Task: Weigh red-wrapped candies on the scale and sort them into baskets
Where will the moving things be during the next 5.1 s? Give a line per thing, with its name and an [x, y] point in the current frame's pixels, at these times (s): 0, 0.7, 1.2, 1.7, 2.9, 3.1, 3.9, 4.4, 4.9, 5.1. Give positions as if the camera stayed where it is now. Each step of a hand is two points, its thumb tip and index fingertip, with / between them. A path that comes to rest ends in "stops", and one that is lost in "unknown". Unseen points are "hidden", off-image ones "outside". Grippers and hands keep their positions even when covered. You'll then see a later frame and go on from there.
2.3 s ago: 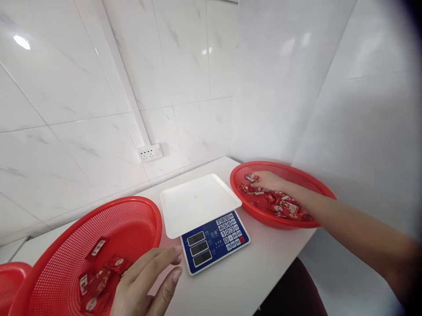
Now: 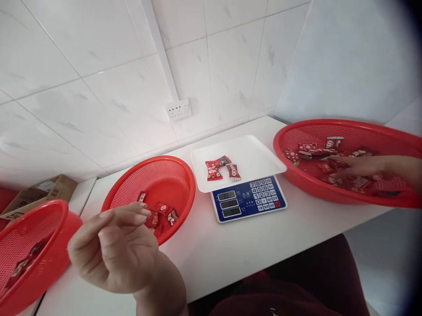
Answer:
red candy with round logo: hidden [324, 157] [256, 155] [224, 176] stops
red patterned candy: hidden hidden hidden [238, 150] [243, 159] stops

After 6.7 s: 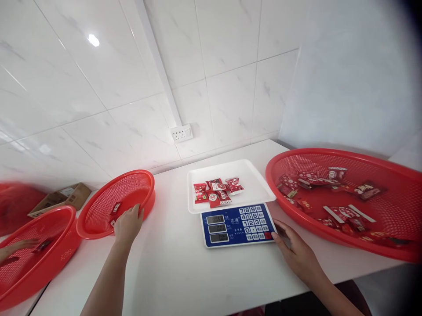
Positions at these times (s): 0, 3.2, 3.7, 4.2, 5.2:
red plastic basket: [117, 204] [118, 194] [106, 200] [79, 214] [76, 219]
red plastic basket: [34, 255] [34, 255] [122, 261] [130, 249] [134, 223]
left hand: [140, 209]/[139, 207] [122, 222]/[122, 204] [119, 221]/[110, 211] [113, 210]/[102, 210] [202, 194]/[203, 182]

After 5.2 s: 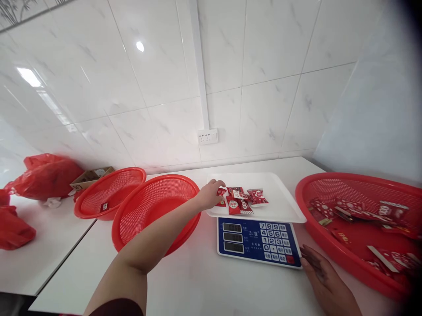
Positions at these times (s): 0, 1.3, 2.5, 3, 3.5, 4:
red candy with white print: [221, 195] [175, 209] stops
red candy with white lettering: [245, 206] [242, 199] [138, 215] stops
dark red candy: [235, 191] [235, 191] [224, 190] [194, 203] [145, 225] [145, 225]
red candy with round logo: [233, 206] [233, 206] [224, 203] [144, 212] stops
left hand: [222, 198]/[225, 187] [193, 221]/[198, 213] [193, 232]/[197, 224] [182, 228]/[191, 218] stops
right hand: [301, 257]/[300, 247] [247, 204]/[240, 197] [225, 192]/[227, 192] [206, 197]/[206, 185] [222, 190]/[220, 193] [248, 197]/[247, 186]

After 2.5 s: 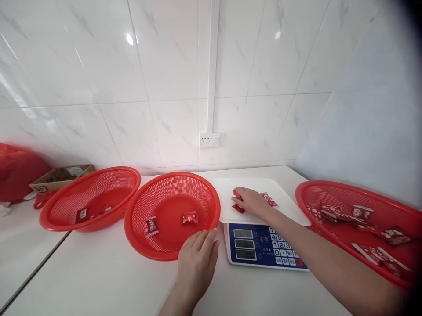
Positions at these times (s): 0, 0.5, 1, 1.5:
dark red candy: [237, 194] [217, 208] [176, 236] [176, 236]
red candy with round logo: [239, 207] [161, 218] stops
left hand: [214, 240]/[216, 231] [198, 236]/[206, 225] [198, 235]/[201, 226] [198, 235]/[201, 225]
right hand: [233, 196]/[234, 196] [220, 201]/[216, 188] [236, 193]/[231, 197] [257, 201]/[253, 190]

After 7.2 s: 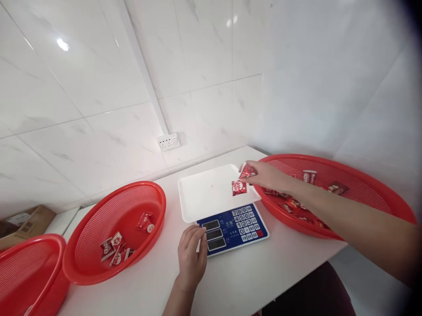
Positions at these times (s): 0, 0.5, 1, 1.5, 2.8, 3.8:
red and white candy packet: [253, 196] [210, 197] stops
red-wrapped candy: [261, 184] [221, 187] [246, 172] hidden hidden hidden
handful of red candies: hidden hidden hidden hidden [277, 191] [223, 197]

